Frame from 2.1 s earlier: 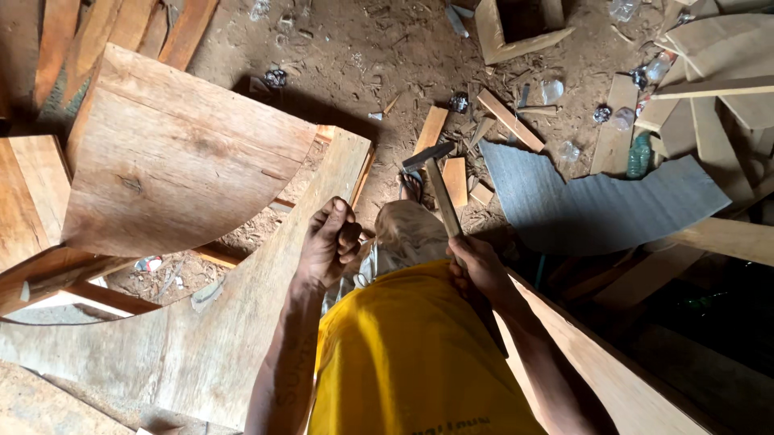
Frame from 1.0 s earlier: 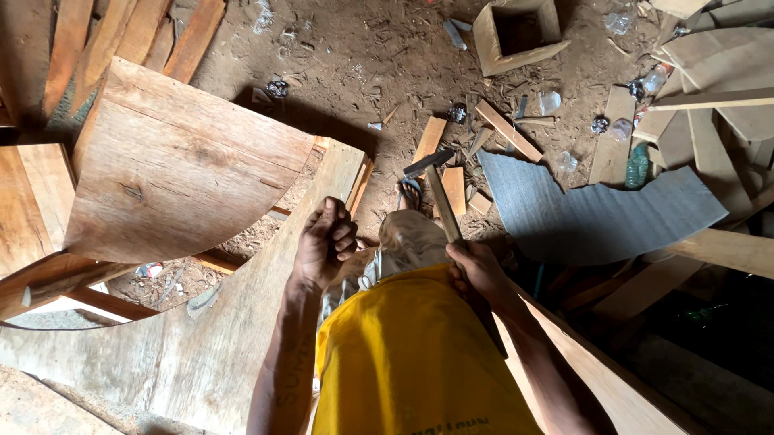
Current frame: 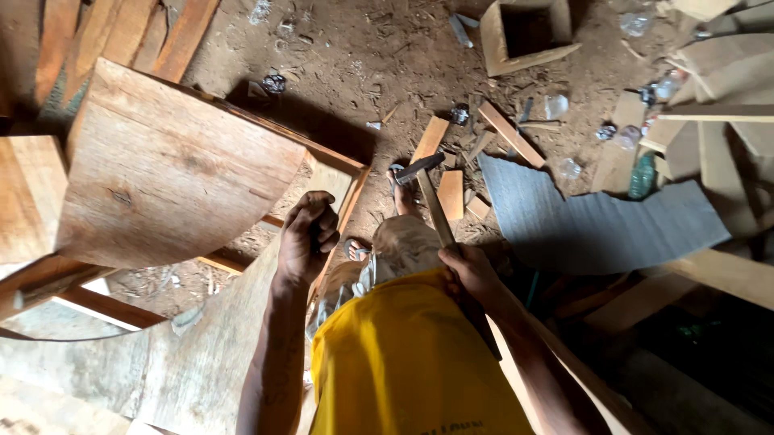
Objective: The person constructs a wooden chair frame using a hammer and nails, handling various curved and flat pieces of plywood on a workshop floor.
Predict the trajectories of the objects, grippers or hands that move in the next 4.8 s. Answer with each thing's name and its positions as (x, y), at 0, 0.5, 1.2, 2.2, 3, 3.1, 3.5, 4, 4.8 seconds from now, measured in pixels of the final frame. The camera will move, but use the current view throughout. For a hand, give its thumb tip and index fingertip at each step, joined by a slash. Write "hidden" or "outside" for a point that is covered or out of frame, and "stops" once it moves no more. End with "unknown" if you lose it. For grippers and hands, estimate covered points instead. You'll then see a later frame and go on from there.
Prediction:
hammer with wooden handle: (433, 205) (438, 204) (440, 211) (406, 200) (408, 197) (407, 193) (406, 187) (401, 197) (410, 204)
small metal nails: (317, 208) (314, 196) (309, 179) hidden hidden hidden hidden (307, 174) hidden
left hand: (316, 203)/(323, 201) (279, 215)/(293, 204) (311, 182)/(319, 183) (348, 201)/(341, 201) (345, 203)/(343, 203) (345, 203)/(342, 204) (344, 202)/(339, 205) (304, 166)/(302, 163) (298, 156)/(298, 155)
right hand: (441, 251)/(447, 264) (445, 247)/(453, 262) (449, 257)/(456, 271) (428, 242)/(435, 252) (433, 241)/(440, 256) (432, 240)/(440, 252) (434, 241)/(435, 243) (432, 229)/(435, 237) (439, 238)/(446, 250)

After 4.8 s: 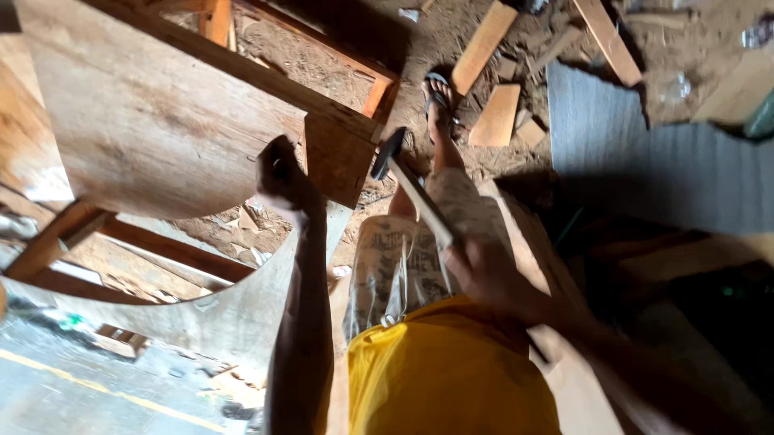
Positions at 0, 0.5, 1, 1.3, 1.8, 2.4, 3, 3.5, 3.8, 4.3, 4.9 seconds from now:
hammer with wooden handle: (417, 197) (422, 179) (441, 160) (398, 208) (424, 178) (406, 172) (441, 122) (556, 58) (501, 114) (665, 16) (404, 203)
left hand: (280, 143)/(281, 141) (278, 133)/(284, 137) (270, 137)/(268, 132) (262, 134)/(265, 129) (335, 174)/(333, 170) (341, 173)/(339, 171) (315, 168)/(319, 164) (267, 157)/(268, 153) (270, 160)/(268, 154) (266, 157)/(265, 150) (264, 151)/(265, 146)
right hand: (451, 241)/(461, 248) (476, 215)/(481, 223) (464, 211)/(479, 236) (436, 239)/(448, 241) (448, 236)/(453, 246) (442, 241)/(451, 247) (474, 212)/(480, 220) (498, 171)/(504, 197) (511, 168)/(518, 193) (557, 128)/(552, 161) (453, 191)/(467, 216)

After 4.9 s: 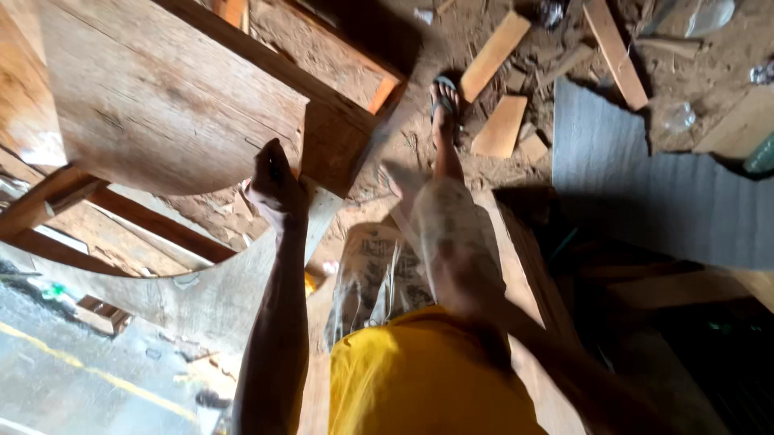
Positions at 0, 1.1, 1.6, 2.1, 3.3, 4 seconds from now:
hammer with wooden handle: (409, 217) (468, 298) (417, 352) (390, 357) (354, 356) (437, 309)
small metal nails: hidden hidden (330, 399) (303, 416) (265, 345) hidden
left hand: (276, 149)/(276, 144) (329, 356)/(334, 365) (319, 390)/(325, 396) (297, 410)/(295, 410) (266, 349)/(264, 340) (329, 264)/(332, 253)
right hand: (458, 213)/(467, 238) (497, 339)/(502, 344) (458, 400)/(468, 399) (430, 402)/(445, 400) (396, 398)/(412, 394) (472, 372)/(478, 357)

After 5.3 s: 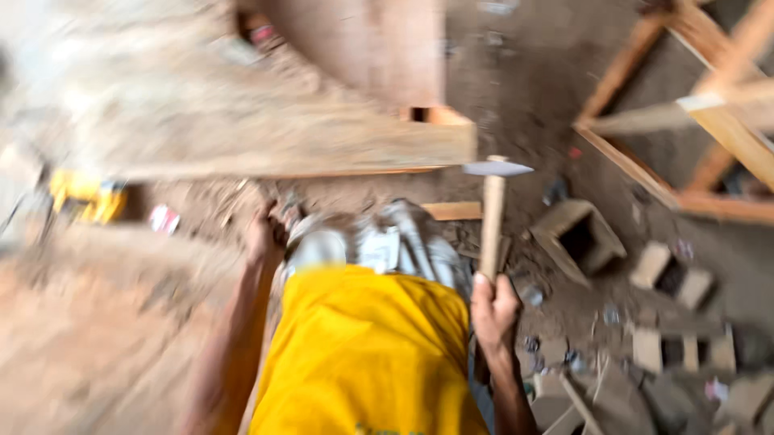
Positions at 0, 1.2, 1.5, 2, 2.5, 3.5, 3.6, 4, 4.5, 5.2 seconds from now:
hammer with wooden handle: (491, 224) (510, 233) (504, 216) (485, 196) (447, 174) (470, 190) (481, 195) (508, 203) (512, 192) (526, 173)
left hand: (266, 199)/(274, 198) (212, 167)/(241, 171) (206, 180)/(245, 172) (231, 166)/(265, 148) (219, 162)/(249, 150) (225, 158)/(251, 158) (228, 151)/(255, 155) (215, 145)/(244, 139) (202, 132)/(235, 129) (201, 139)/(239, 134)
right hand: (480, 276)/(481, 286) (491, 286)/(484, 286) (492, 273)/(485, 274) (486, 251)/(482, 253) (460, 230)/(459, 232) (470, 250)/(465, 252) (477, 252)/(471, 255) (499, 257)/(489, 259) (503, 242)/(491, 248) (513, 231)/(507, 245)

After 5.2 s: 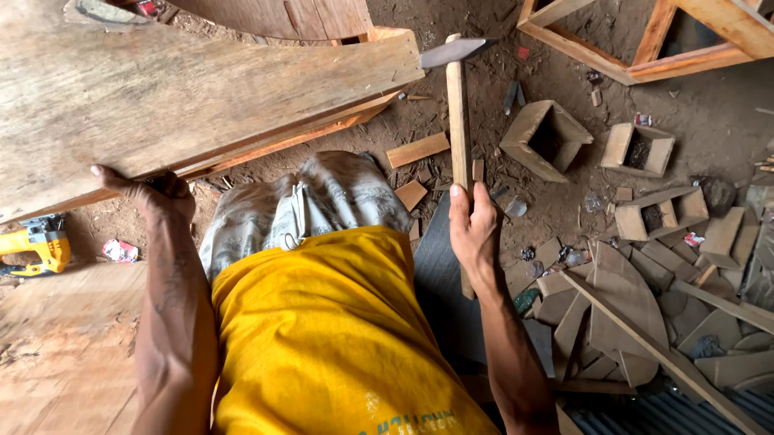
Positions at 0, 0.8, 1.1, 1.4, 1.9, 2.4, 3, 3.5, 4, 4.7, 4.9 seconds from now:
hammer with wooden handle: (458, 123) (504, 56) (453, 107) (434, 121) (425, 155) (416, 141) (443, 129) (397, 144) (339, 178) (350, 159) (341, 164)
small metal nails: hidden hidden hidden hidden hidden hidden hidden hidden (178, 216) (177, 219) (157, 222)
left hand: (91, 174)/(140, 154) (92, 174)/(138, 158) (93, 168)/(142, 161) (89, 172)/(142, 157) (102, 174)/(148, 161) (99, 180)/(149, 166) (136, 184)/(181, 179) (194, 221)/(208, 225) (170, 217)/(183, 214) (173, 216)/(179, 210) (157, 216)/(172, 216)
right hand: (459, 190)/(457, 205) (470, 169)/(473, 178) (459, 167)/(471, 177) (440, 171)/(447, 184) (433, 174)/(444, 179) (418, 176)/(427, 185) (449, 181)/(459, 187) (419, 192)/(424, 204) (370, 219)/(386, 229) (378, 206)/(383, 216) (373, 210)/(383, 221)

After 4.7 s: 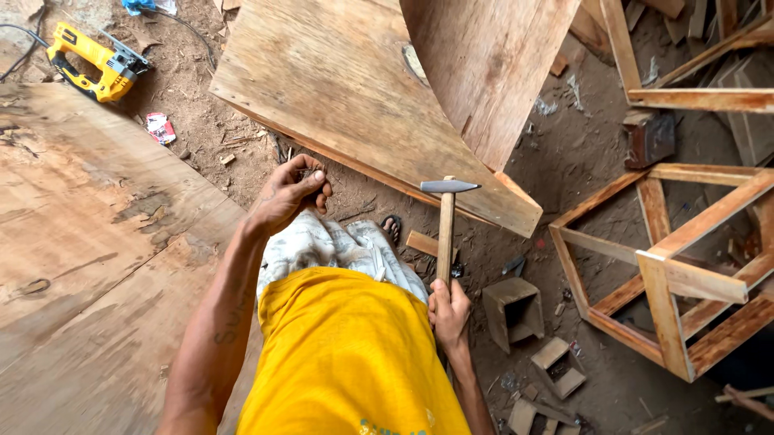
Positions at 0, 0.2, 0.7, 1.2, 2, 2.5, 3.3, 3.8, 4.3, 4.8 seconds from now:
hammer with wooden handle: (445, 236) (437, 234) (425, 229) (431, 224) (422, 219) (417, 216) (406, 207) (407, 219) (409, 209) (408, 216)
small metal nails: (317, 176) (311, 170) (317, 166) (321, 156) hidden hidden (210, 191) (170, 182) (131, 131) (244, 136)
left hand: (320, 173)/(322, 171) (320, 167)/(321, 173) (315, 156)/(330, 158) (319, 139)/(311, 177) (323, 165)/(344, 172) (298, 174)/(310, 169) (198, 170)/(203, 137) (142, 174)/(156, 171) (93, 124)/(106, 115) (251, 129)/(250, 125)

